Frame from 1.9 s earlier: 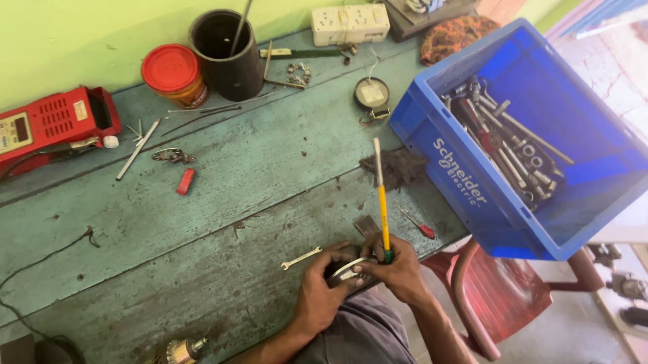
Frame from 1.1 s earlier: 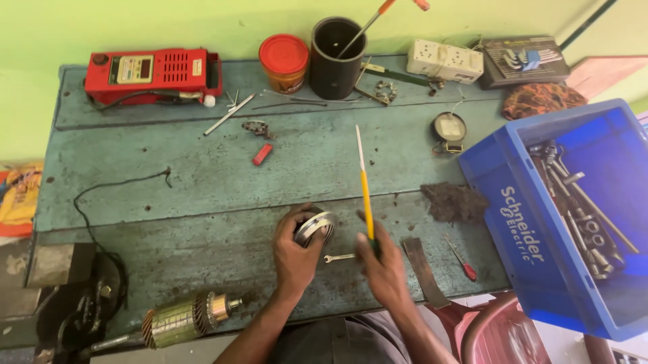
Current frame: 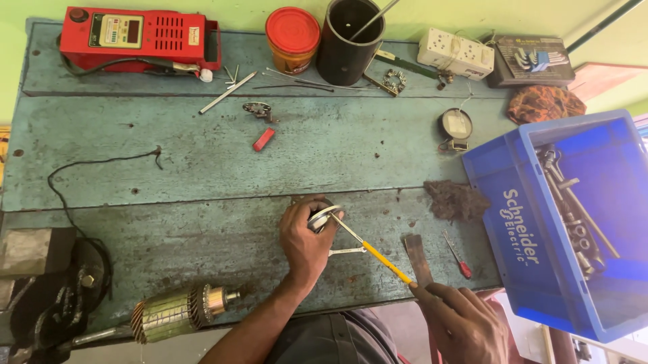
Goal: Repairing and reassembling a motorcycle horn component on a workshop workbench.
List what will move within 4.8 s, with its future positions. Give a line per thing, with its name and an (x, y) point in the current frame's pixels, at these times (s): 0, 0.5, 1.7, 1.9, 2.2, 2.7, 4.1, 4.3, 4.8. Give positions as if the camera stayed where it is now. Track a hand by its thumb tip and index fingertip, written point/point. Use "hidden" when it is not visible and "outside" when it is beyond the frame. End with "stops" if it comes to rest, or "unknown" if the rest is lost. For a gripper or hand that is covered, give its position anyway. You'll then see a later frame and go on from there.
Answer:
long yellow screwdriver with green handle: (386, 263) (388, 270) (388, 265) (391, 260) (391, 261) (391, 260) (424, 196) (350, 188) (325, 162)
small silver open-end wrench: (347, 251) (347, 251) (347, 251) (347, 251) (347, 251) (347, 251) (383, 224) (351, 200) (337, 180)
left hand: (340, 213)/(326, 211) (342, 214)/(325, 213) (334, 222)/(320, 212) (335, 222)/(320, 212) (336, 222)/(322, 212) (335, 222)/(322, 211) (329, 218)/(320, 202) (330, 214)/(319, 193) (334, 206)/(328, 192)
right hand: (425, 304)/(418, 288) (415, 314)/(419, 288) (419, 293)/(427, 301) (432, 287)/(435, 291) (433, 287)/(435, 296) (420, 303)/(433, 296) (400, 228)/(403, 218) (372, 203)/(377, 198) (351, 178)/(354, 171)

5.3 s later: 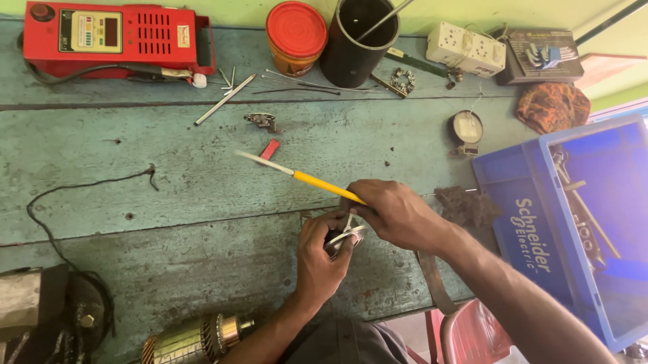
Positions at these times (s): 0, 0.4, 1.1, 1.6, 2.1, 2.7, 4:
round black and chrome motorcycle horn: (342, 239) (343, 243) (343, 243) (343, 243) (342, 242) (362, 259) (367, 264)
long yellow screwdriver with green handle: (325, 186) (385, 171) (394, 174) (382, 179) (392, 183) (430, 221) (423, 253)
small silver open-end wrench: (349, 221) (358, 219) (362, 215) (358, 218) (360, 218) (389, 254) (392, 265)
left hand: (353, 238)/(345, 223) (355, 242)/(345, 227) (353, 241)/(343, 229) (352, 241)/(344, 229) (349, 240)/(337, 225) (371, 270)/(364, 250) (376, 272)/(374, 252)
right hand: (352, 210)/(355, 199) (364, 213)/(365, 195) (368, 211)/(369, 196) (359, 218)/(358, 203) (367, 216)/(366, 211) (398, 252)/(399, 245) (400, 266)/(398, 259)

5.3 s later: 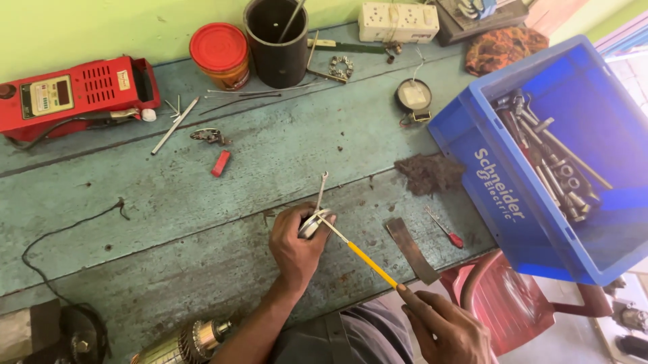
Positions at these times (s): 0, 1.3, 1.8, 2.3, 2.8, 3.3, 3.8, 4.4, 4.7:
long yellow screwdriver with green handle: (373, 265) (380, 264) (383, 261) (391, 260) (391, 259) (386, 262) (384, 261) (385, 258) (399, 248)
small silver open-end wrench: (321, 192) (328, 204) (325, 195) (330, 192) stops
right hand: (408, 312)/(403, 289) (427, 311)/(419, 288) (431, 299)/(428, 285) (431, 292)/(435, 293) (424, 302)/(436, 288) (430, 310)/(421, 278) (426, 310)/(419, 277) (422, 308)/(414, 278) (430, 303)/(417, 259)

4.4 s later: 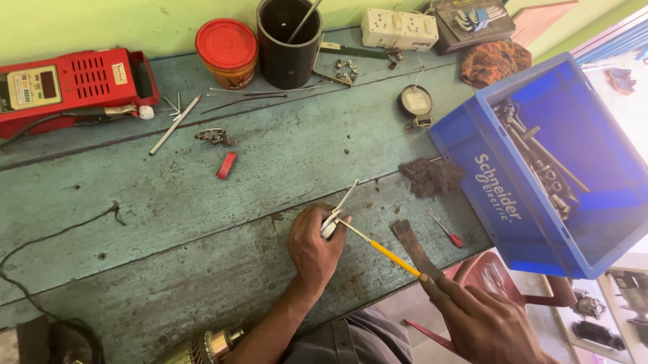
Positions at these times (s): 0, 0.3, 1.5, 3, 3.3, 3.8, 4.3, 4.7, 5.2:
round black and chrome motorcycle horn: (328, 223) (329, 225) (319, 252) (316, 276) (308, 266) (328, 269) (334, 283) (360, 290) (368, 286)
long yellow screwdriver with green handle: (397, 260) (415, 250) (390, 193) (355, 231) (341, 233) (394, 192) (368, 214) (363, 245) (356, 245)
small silver open-end wrench: (346, 195) (347, 196) (368, 233) hidden hidden (372, 248) stops
left hand: (347, 216)/(331, 217) (348, 222)/(330, 218) (332, 251)/(319, 237) (330, 278)/(322, 271) (321, 265)/(311, 258) (334, 265)/(330, 252) (348, 289)/(305, 246) (369, 297)/(354, 258) (374, 292)/(368, 257)
right hand: (436, 308)/(427, 279) (448, 302)/(432, 260) (362, 234)/(359, 230) (371, 253)/(372, 240) (369, 259)/(364, 242) (398, 213)/(399, 205) (365, 259)/(365, 258) (371, 288)/(374, 285) (383, 281)/(379, 278)

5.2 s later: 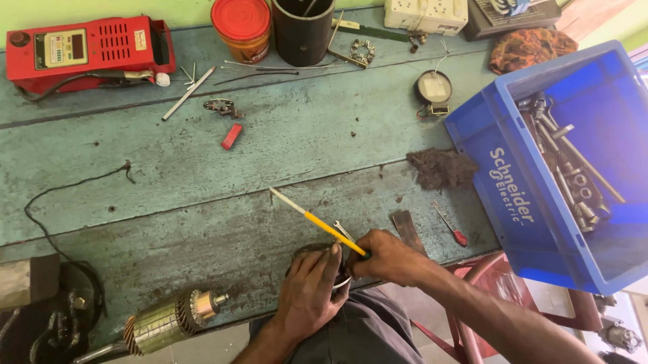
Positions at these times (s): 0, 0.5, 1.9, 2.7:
long yellow screwdriver with green handle: (334, 234) (331, 235) (327, 247) (331, 238)

